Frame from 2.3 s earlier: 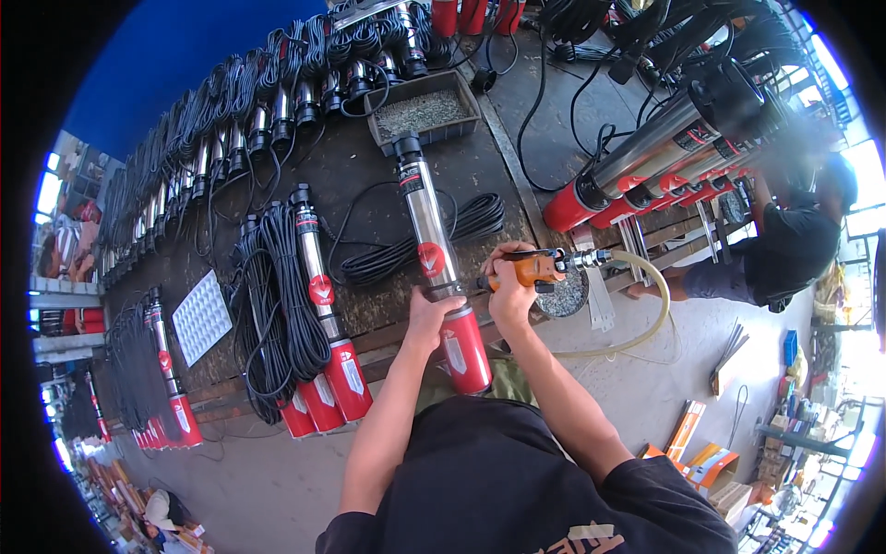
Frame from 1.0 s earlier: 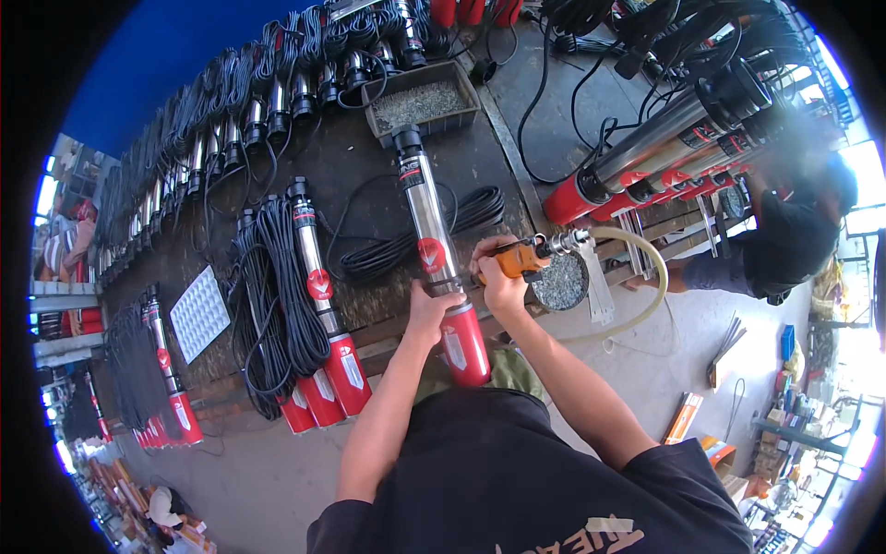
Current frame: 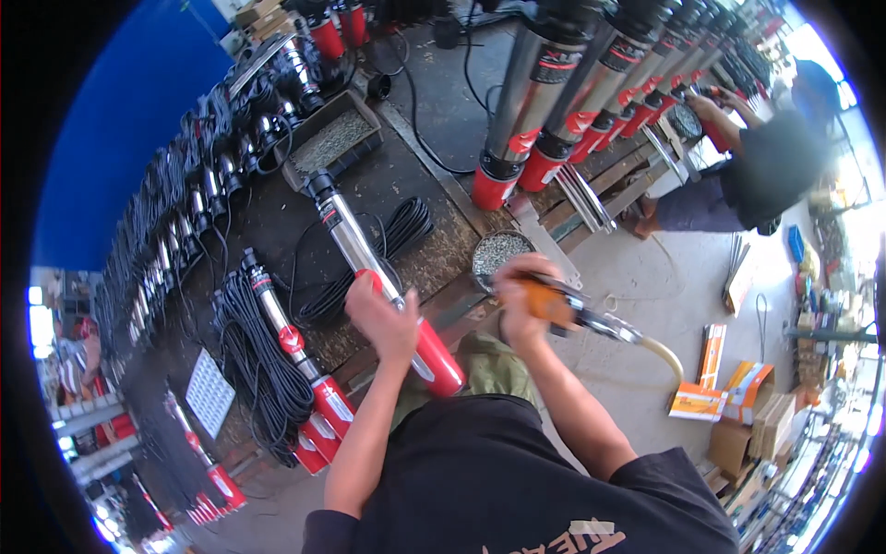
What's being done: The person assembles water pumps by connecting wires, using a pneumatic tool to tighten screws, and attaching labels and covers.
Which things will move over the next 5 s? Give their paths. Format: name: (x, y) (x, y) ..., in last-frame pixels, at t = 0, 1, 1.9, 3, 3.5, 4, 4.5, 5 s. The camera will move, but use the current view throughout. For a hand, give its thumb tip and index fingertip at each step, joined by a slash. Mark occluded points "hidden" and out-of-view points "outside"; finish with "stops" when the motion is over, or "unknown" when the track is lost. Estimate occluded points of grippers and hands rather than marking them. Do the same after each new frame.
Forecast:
steel pump with red base: (374, 281) (371, 288) (371, 288) (371, 288) (385, 297) (376, 305) stops
orange pneumatic screwdriver: (550, 301) (585, 299) (497, 328) (457, 295) (524, 299) (631, 289) (596, 258) (517, 253)
left hand: (419, 291)/(393, 273) (457, 275)/(463, 282) (409, 329)/(420, 335) (388, 327)/(398, 338) (423, 314)/(394, 309) (520, 271)/(519, 273) (510, 258)/(512, 262) (405, 264)/(422, 266)
right hand: (500, 282)/(509, 267) (540, 285)/(552, 265) (457, 327)/(460, 309) (422, 300)/(425, 289) (484, 290)/(489, 274) (594, 271)/(604, 253) (551, 243)/(559, 219) (472, 249)/(480, 217)

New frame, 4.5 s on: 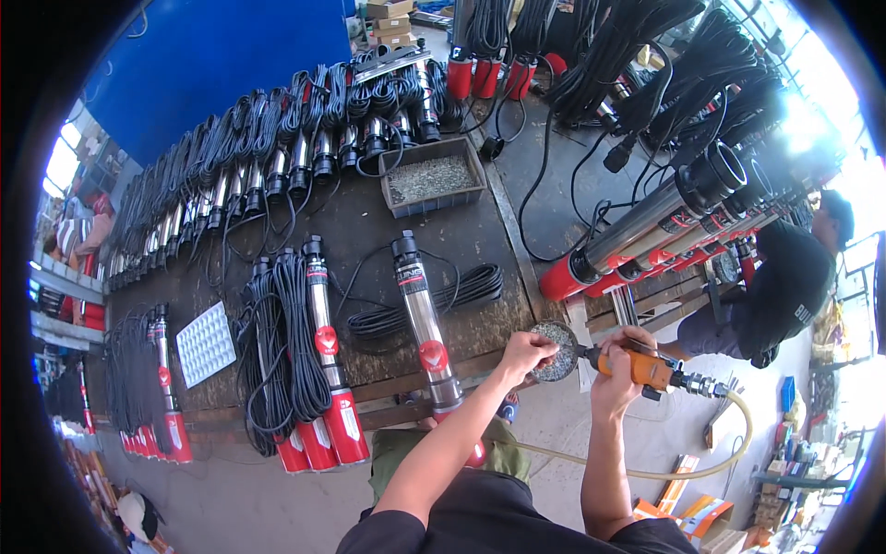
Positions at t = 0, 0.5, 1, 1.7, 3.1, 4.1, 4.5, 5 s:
orange pneumatic screwdriver: (644, 368) (598, 348) (513, 305) (463, 242) (456, 237) (467, 249) (449, 229) (442, 232)
left hand: (555, 345)/(554, 349) (480, 322)/(496, 329) (435, 308)/(450, 312) (415, 274)/(422, 273) (409, 300)/(417, 303) (425, 267)/(433, 271) (428, 266)/(433, 264) (476, 371)/(432, 360)
right hand: (613, 347)/(626, 330) (563, 335)/(580, 312) (483, 302)/(492, 277) (442, 241)/(443, 226) (436, 236)/(440, 227) (448, 246)/(449, 230) (436, 230)/(436, 218) (423, 237)/(423, 229)

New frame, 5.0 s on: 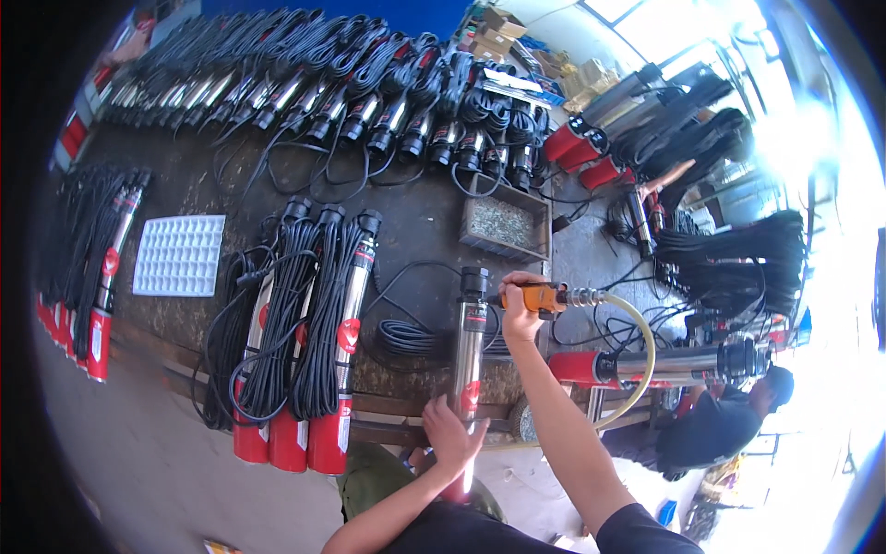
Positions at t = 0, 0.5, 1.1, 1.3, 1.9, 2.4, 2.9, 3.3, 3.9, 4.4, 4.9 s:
steel pump with red base: (468, 381) (444, 389) (399, 401) (422, 402) (431, 393) (420, 384) (458, 405) (460, 396) stops
orange pneumatic screwdriver: (540, 296) (562, 428) (544, 420) stops
long shiny metal cover strip: hidden hidden hidden hidden hidden hidden (594, 385) (586, 488) (528, 486) (542, 458) (553, 504)
left hand: (482, 418)/(447, 394) (446, 430)/(411, 402) (423, 446)/(385, 423) (438, 439)/(418, 408) (445, 429)/(407, 405) (440, 423)/(396, 392) (464, 429)/(449, 408) (594, 491)/(608, 480) (545, 460)/(542, 458) (523, 482)/(520, 473) (549, 478)/(546, 468)
right hand: (510, 286)/(515, 280) (576, 417)/(555, 403) (438, 321)/(423, 324) (473, 392)/(471, 368) (425, 504)/(430, 469) (558, 425)/(557, 423) (582, 416)/(582, 416) (585, 477)/(568, 489) (552, 450)/(549, 447) (594, 445)/(590, 447) (556, 474)/(557, 461)

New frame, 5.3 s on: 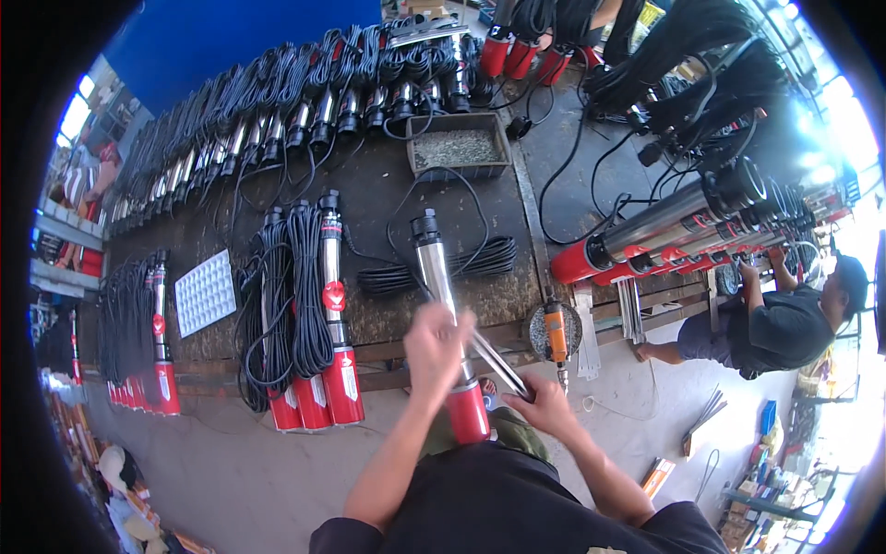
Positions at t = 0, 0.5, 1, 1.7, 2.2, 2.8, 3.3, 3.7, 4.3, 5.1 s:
steel pump with red base: (444, 313) (444, 313) (453, 322) (448, 319) (444, 325) (449, 330) (453, 332) (464, 333) (467, 330) (449, 331)
long shiny metal cover strip: (496, 363) (449, 361) (427, 207) (440, 285) (437, 284) (440, 295) (441, 296) (447, 298) (448, 295) (439, 292)
left hand: (460, 318)/(450, 316) (431, 241)/(437, 248) (431, 197)/(436, 204) (429, 193)/(434, 207) (439, 270)/(414, 266) (440, 268)/(413, 261) (442, 268)/(415, 262) (447, 268)/(417, 253) stops
right hand: (506, 394)/(517, 380) (458, 366)/(463, 356) (429, 245)/(447, 246) (444, 317)/(455, 296) (441, 319)/(449, 289) (542, 349)/(541, 345) (534, 324)/(535, 320) (447, 248)/(442, 241) (443, 233)/(448, 228) (439, 235)/(440, 235)

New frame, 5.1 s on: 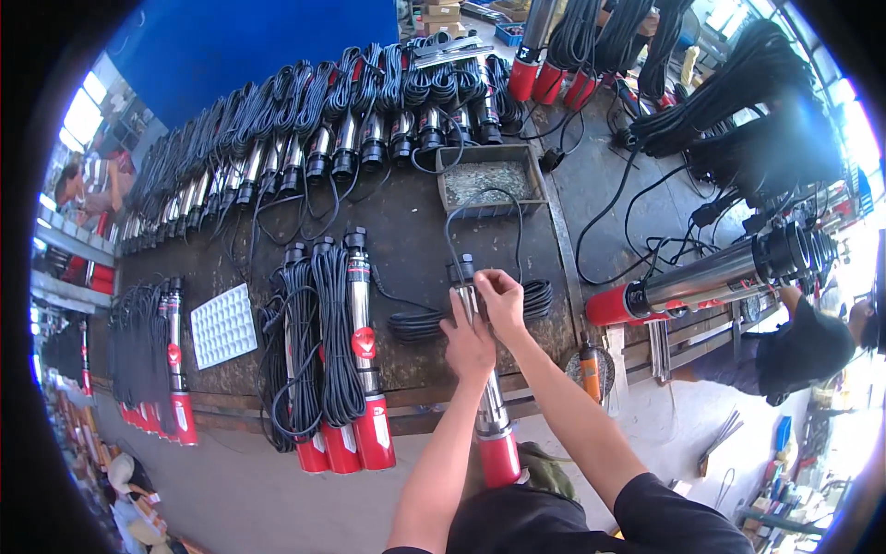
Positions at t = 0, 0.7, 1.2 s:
right hand: (475, 280)/(476, 279) (493, 331)/(497, 328) (471, 291)/(474, 288)

